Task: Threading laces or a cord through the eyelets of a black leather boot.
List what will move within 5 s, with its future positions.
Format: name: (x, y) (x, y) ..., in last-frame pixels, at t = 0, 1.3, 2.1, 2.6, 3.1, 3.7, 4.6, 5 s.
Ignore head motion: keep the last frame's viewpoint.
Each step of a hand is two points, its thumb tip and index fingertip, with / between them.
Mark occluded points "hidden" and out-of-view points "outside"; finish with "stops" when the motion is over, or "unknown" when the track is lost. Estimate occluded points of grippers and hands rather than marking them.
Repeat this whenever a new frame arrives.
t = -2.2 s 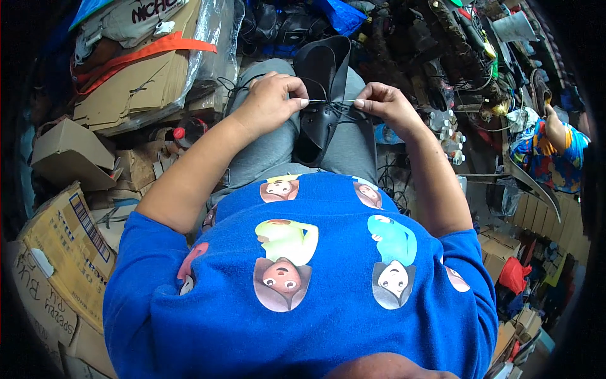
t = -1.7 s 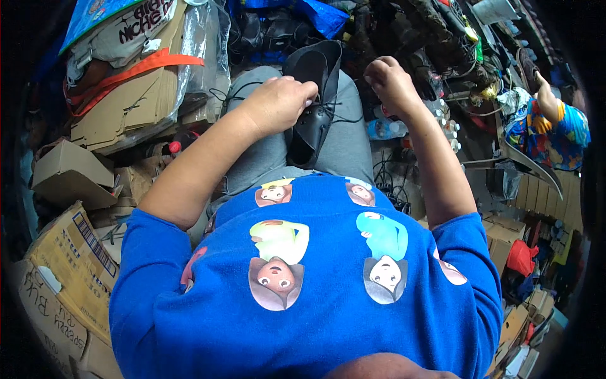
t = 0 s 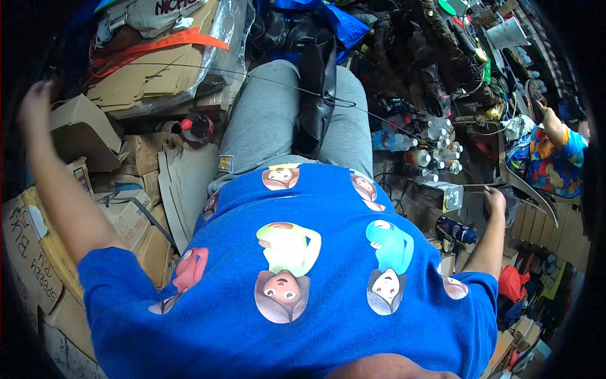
black lacing cord: (331, 100) (341, 103) (338, 105) (334, 103) (337, 100) (341, 106) stops
right hand: (483, 191)/(485, 183) (360, 97)/(355, 93) (355, 117)/(345, 108) (344, 102)/(344, 102) (403, 79)/(387, 80) (396, 126)/(397, 113) (363, 115)/(358, 108) (357, 109)/(348, 101)

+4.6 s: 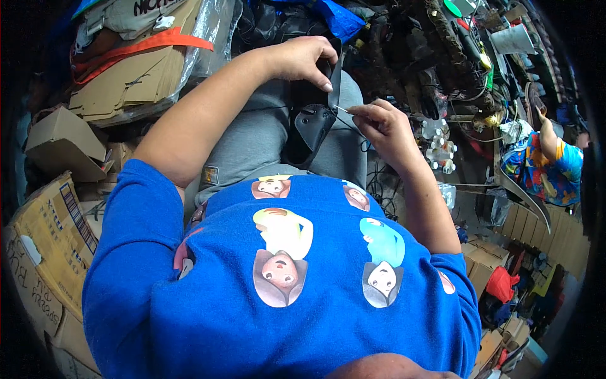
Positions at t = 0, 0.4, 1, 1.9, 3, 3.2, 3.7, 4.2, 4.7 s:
black lacing cord: (341, 114) (337, 110) (333, 103) (322, 104) (325, 105) (324, 104) (327, 104) (331, 107) (335, 105)
left hand: (327, 88)/(333, 64) (327, 87)/(334, 83) (322, 97)/(338, 85) (270, 89)/(285, 78) (302, 102)/(312, 97) (303, 102)/(315, 97) (313, 105)/(315, 97) (306, 100)/(305, 97) (308, 99)/(311, 96)
right hand: (357, 122)/(353, 114) (351, 115)/(342, 106) (346, 110)/(337, 101) (347, 119)/(334, 109) (350, 110)/(332, 100) (348, 115)/(331, 101) (334, 108)/(330, 97) (347, 117)/(349, 115) (371, 92)/(372, 88)

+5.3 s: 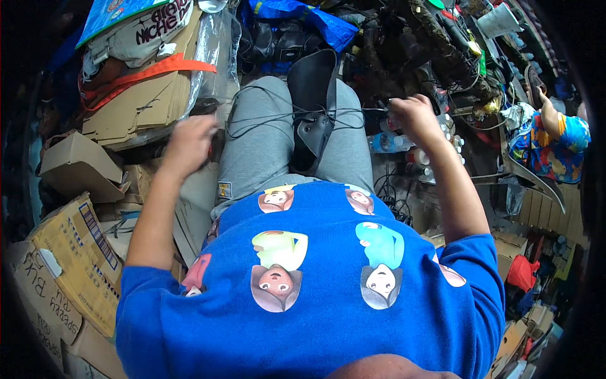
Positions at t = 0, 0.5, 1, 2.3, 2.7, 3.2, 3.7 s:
black lacing cord: (325, 112) (313, 114) (327, 109) (331, 113) (332, 114) (325, 114) (326, 110)
left hand: (213, 129)/(219, 124) (270, 137)/(269, 130) (138, 85)/(138, 68) (324, 104)/(332, 71) (320, 111)/(323, 103) (311, 113)/(324, 106) (308, 96)/(320, 74)
right hand: (392, 113)/(389, 110) (350, 123)/(344, 111) (446, 166)/(449, 151) (348, 112)/(344, 106) (344, 120)/(339, 112) (347, 120)/(339, 118) (337, 109)/(331, 105)

